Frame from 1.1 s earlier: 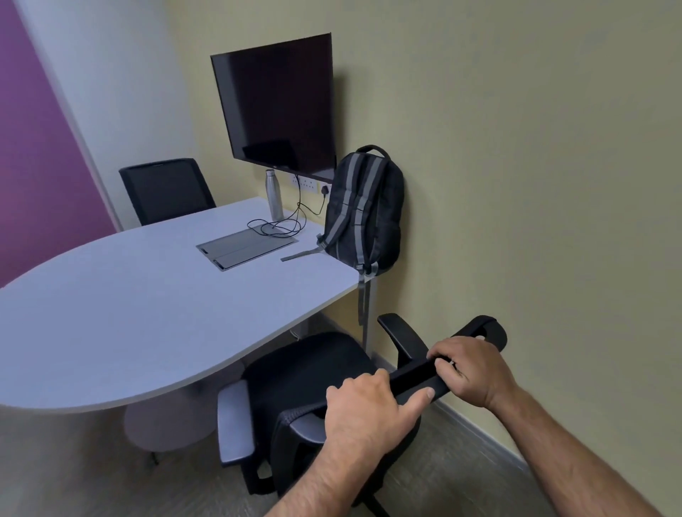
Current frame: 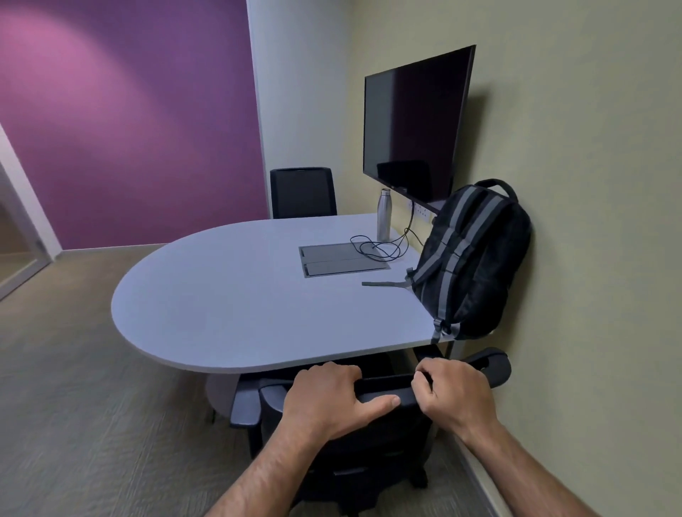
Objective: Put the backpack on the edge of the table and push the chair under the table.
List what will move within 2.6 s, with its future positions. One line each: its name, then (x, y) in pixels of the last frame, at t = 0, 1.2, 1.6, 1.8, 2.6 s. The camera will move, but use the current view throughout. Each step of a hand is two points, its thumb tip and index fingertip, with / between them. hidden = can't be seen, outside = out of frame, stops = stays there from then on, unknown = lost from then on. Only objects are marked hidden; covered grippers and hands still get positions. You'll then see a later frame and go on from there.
black office chair: (362, 437) (395, 358) (400, 347) (400, 342) (398, 341)
left hand: (402, 397)/(354, 389) (424, 324)/(379, 327) (420, 312)/(379, 313) (411, 308)/(372, 309) (408, 306)/(370, 287)
right hand: (421, 370)/(425, 384) (434, 306)/(434, 318) (429, 296)/(431, 309) (422, 295)/(428, 308) (413, 293)/(412, 287)

